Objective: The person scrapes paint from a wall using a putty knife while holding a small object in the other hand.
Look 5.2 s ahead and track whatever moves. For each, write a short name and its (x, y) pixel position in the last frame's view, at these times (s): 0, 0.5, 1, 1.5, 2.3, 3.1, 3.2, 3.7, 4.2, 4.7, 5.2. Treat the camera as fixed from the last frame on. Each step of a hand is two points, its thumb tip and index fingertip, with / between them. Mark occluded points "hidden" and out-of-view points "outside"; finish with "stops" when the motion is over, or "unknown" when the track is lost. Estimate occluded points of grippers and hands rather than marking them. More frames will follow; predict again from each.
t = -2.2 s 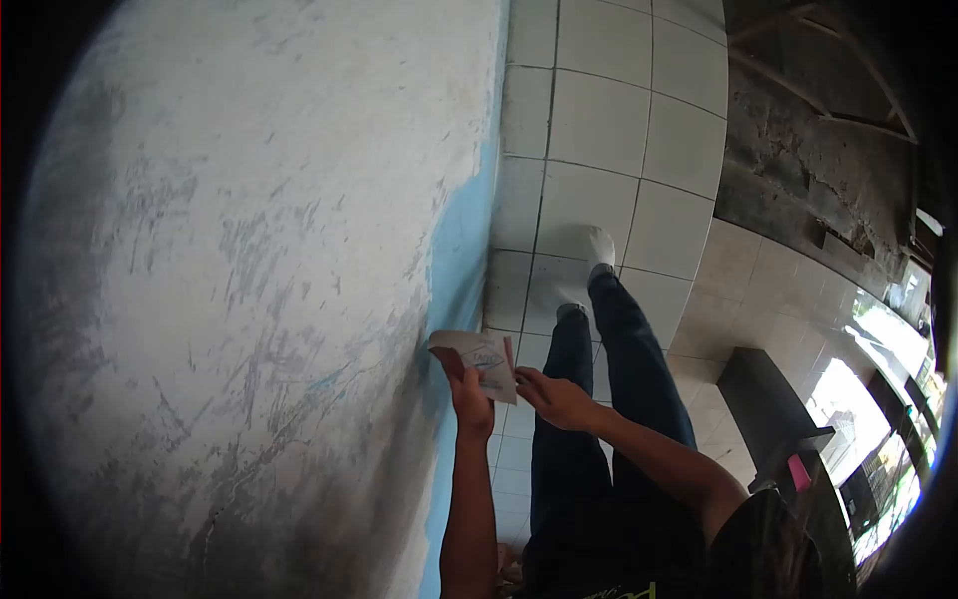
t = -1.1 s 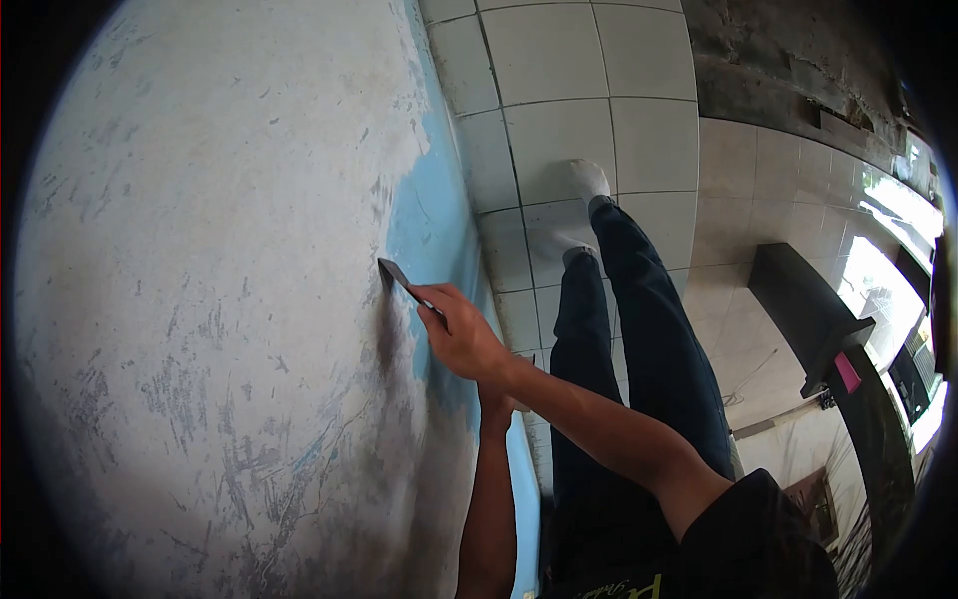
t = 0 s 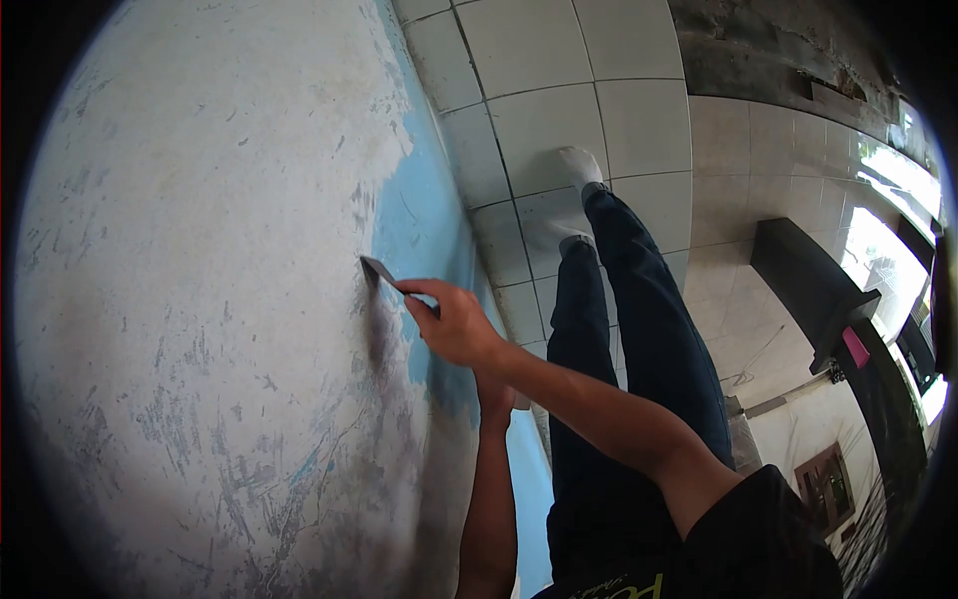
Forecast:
metal putty knife with dark handle: (395, 283) (392, 291) (395, 266) (394, 281) (393, 258) (396, 256) (396, 241) (396, 247) (399, 255) (400, 235) (401, 242)
folded sheet of sandpaper: (518, 398) (516, 400) (514, 389) (516, 397) (512, 383) (520, 381) (520, 374) (530, 373) (530, 382) (531, 391) (537, 389)
left hand: (511, 363)/(495, 346) (510, 362)/(489, 342) (511, 353)/(486, 333) (511, 362)/(492, 343) (512, 359)/(482, 340) (520, 355)/(486, 337) (519, 350)/(485, 334) (521, 345)/(489, 333) (540, 344)/(517, 331) (530, 355)/(506, 338) (536, 345)/(511, 330)
right hand: (407, 299)/(401, 279) (409, 306)/(401, 290) (406, 281)/(400, 269) (407, 294)/(401, 278) (405, 272)/(399, 260) (408, 268)/(403, 256) (406, 254)/(402, 243) (408, 258)/(406, 250) (413, 270)/(410, 263) (409, 253)/(408, 248) (414, 253)/(409, 249)

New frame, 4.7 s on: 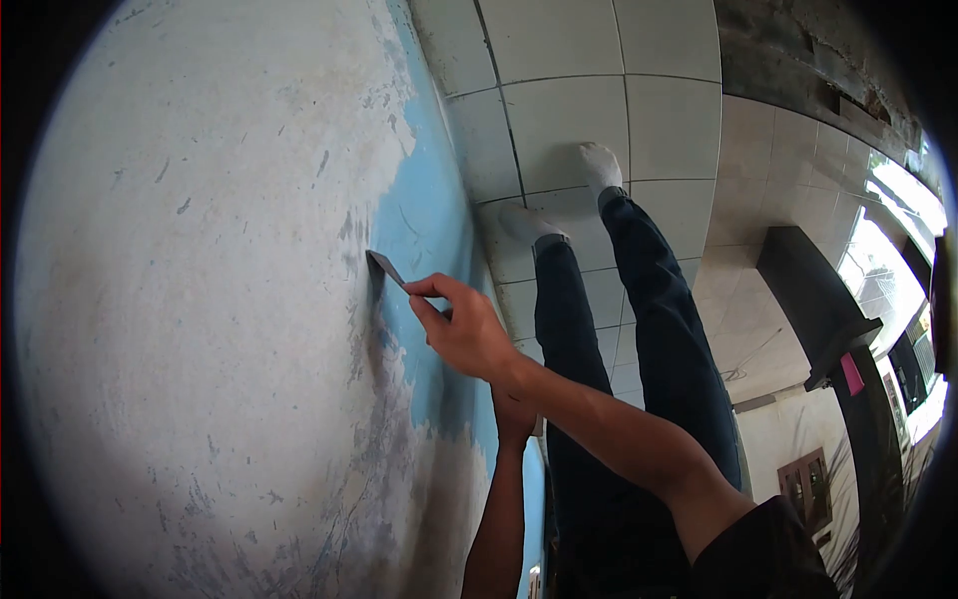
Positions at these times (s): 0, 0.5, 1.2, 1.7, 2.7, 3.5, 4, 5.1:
metal putty knife with dark handle: (401, 282) (402, 292) (404, 272) (401, 292) (399, 303) (397, 323) (395, 311) (392, 324)
folded sheet of sandpaper: (536, 424) (542, 424) (540, 421) (535, 421) (515, 371) stops
left hand: (538, 388)/(512, 366) (545, 380)/(518, 358) (543, 379)/(515, 357) (538, 384)/(513, 360) (538, 379)/(504, 356) (535, 377)/(494, 356) stops
right hand: (413, 308)/(411, 296) (419, 310)/(413, 298) (416, 289)/(411, 277) (417, 312)/(410, 298) (412, 320)/(407, 305) (412, 342)/(405, 324) stops

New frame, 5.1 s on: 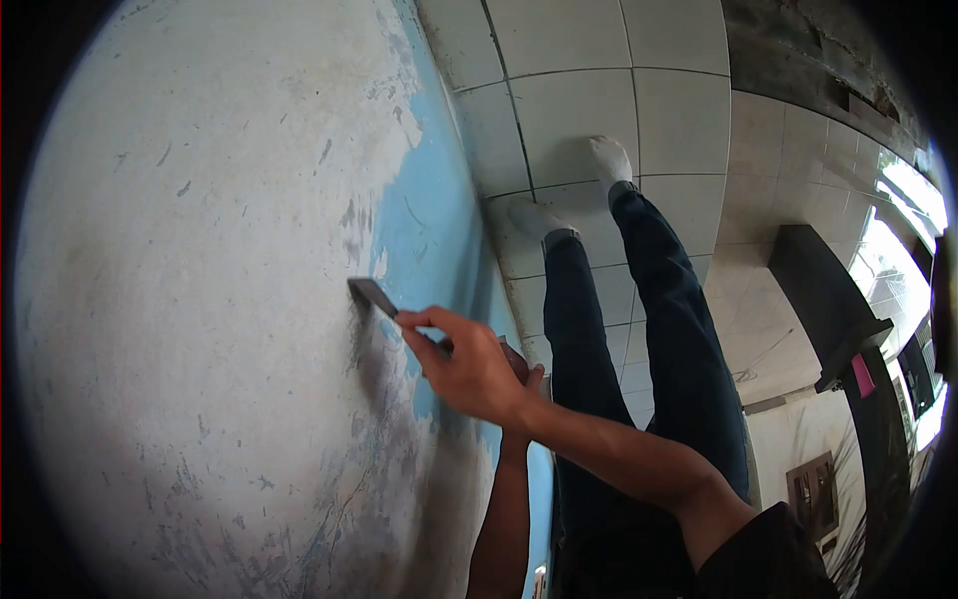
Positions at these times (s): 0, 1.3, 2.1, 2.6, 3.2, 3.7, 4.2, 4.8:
metal putty knife with dark handle: (392, 311) (391, 318) (395, 306) (397, 291) (399, 292) (399, 266) (397, 288) (397, 280)
folded sheet of sandpaper: (518, 367) (520, 368) (521, 366) (524, 365) (537, 416) (535, 410) (534, 414) (538, 420)
left hand: (536, 369)/(496, 354) (536, 370)/(497, 350) (533, 366)/(494, 344) (533, 366)/(499, 345) (539, 368)/(519, 347) stops
right hand: (408, 335)/(404, 318) (409, 333)/(403, 314) (410, 326)/(404, 309) (409, 313)/(405, 298) (414, 312)/(409, 299) (412, 293)/(407, 281) (413, 311)/(408, 300) (409, 300)/(405, 286)

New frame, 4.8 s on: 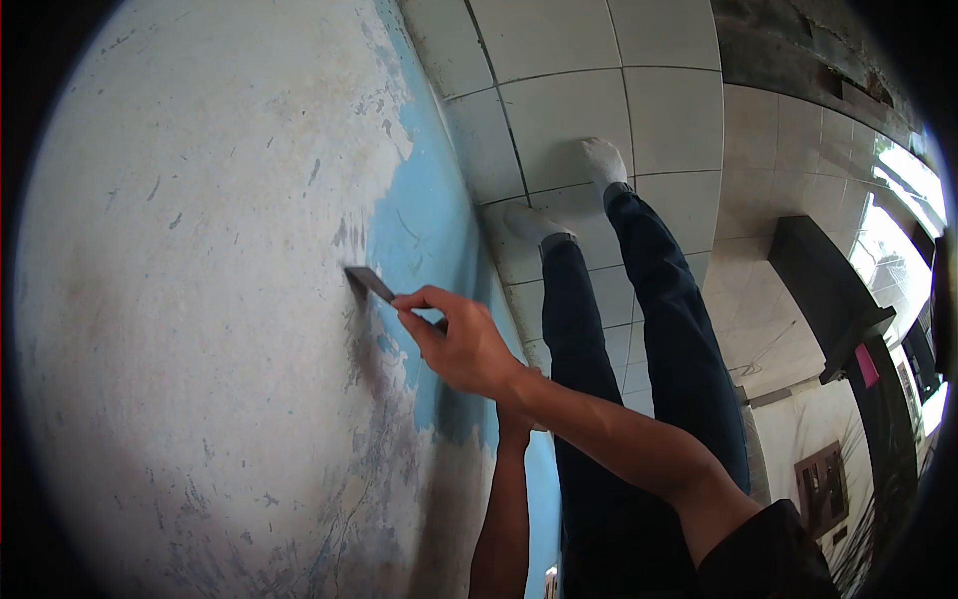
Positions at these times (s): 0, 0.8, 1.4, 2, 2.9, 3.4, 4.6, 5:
metal putty knife with dark handle: (391, 298) (390, 294) (390, 280) (387, 268) (390, 264) (394, 287) (393, 269) (397, 307)
folded sheet of sandpaper: (539, 427) (541, 420) (537, 414) (530, 407) (533, 407) (534, 416) (535, 411) (536, 423)
right hand: (404, 318)/(399, 303) (406, 308)/(403, 296) (404, 300)/(403, 289) (400, 288)/(398, 278) (403, 287)/(401, 278) (409, 309)/(407, 299) (404, 284)/(401, 274) (409, 322)/(405, 310)

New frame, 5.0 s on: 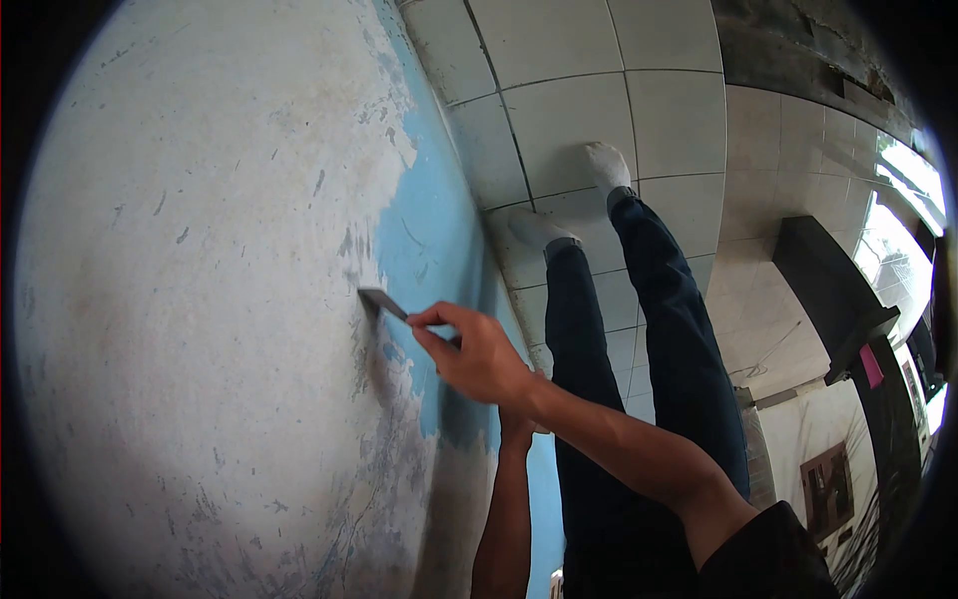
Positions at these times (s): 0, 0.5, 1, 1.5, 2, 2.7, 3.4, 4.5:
metal putty knife with dark handle: (403, 316) (406, 298) (405, 310) (404, 314) (404, 302) (404, 295) (403, 283) (401, 272)
folded sheet of sandpaper: (540, 428) (541, 423) (539, 423) (540, 427) (541, 423) (541, 420) (536, 408) (536, 405)
right hand: (414, 332)/(411, 320) (421, 318)/(419, 311) (421, 327)/(417, 314) (417, 328)/(415, 317) (419, 319)/(415, 308) (415, 309)/(415, 301) (417, 297)/(417, 289) (414, 294)/(412, 289)

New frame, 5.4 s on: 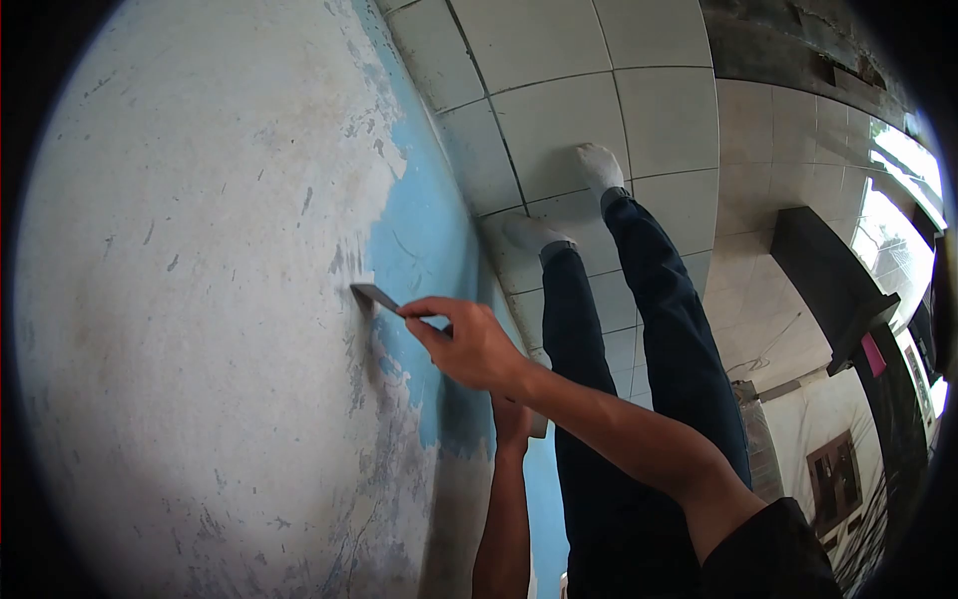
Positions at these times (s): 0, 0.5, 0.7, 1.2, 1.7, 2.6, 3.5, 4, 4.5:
metal putty knife with dark handle: (397, 308) (401, 313) (401, 314) (401, 325) (398, 317) (400, 312) (401, 395) (400, 384) (397, 373)
folded sheet of sandpaper: (537, 421) (538, 424) (536, 426) (538, 429) (538, 426) (539, 423) (512, 385) stops
right hand: (411, 323)/(404, 310) (415, 331)/(409, 316) (419, 329)/(411, 319) (417, 336)/(410, 322) (415, 331)/(407, 319) (414, 320)/(410, 311) (420, 413)/(410, 392) (419, 410)/(410, 392) (414, 400)/(407, 382)

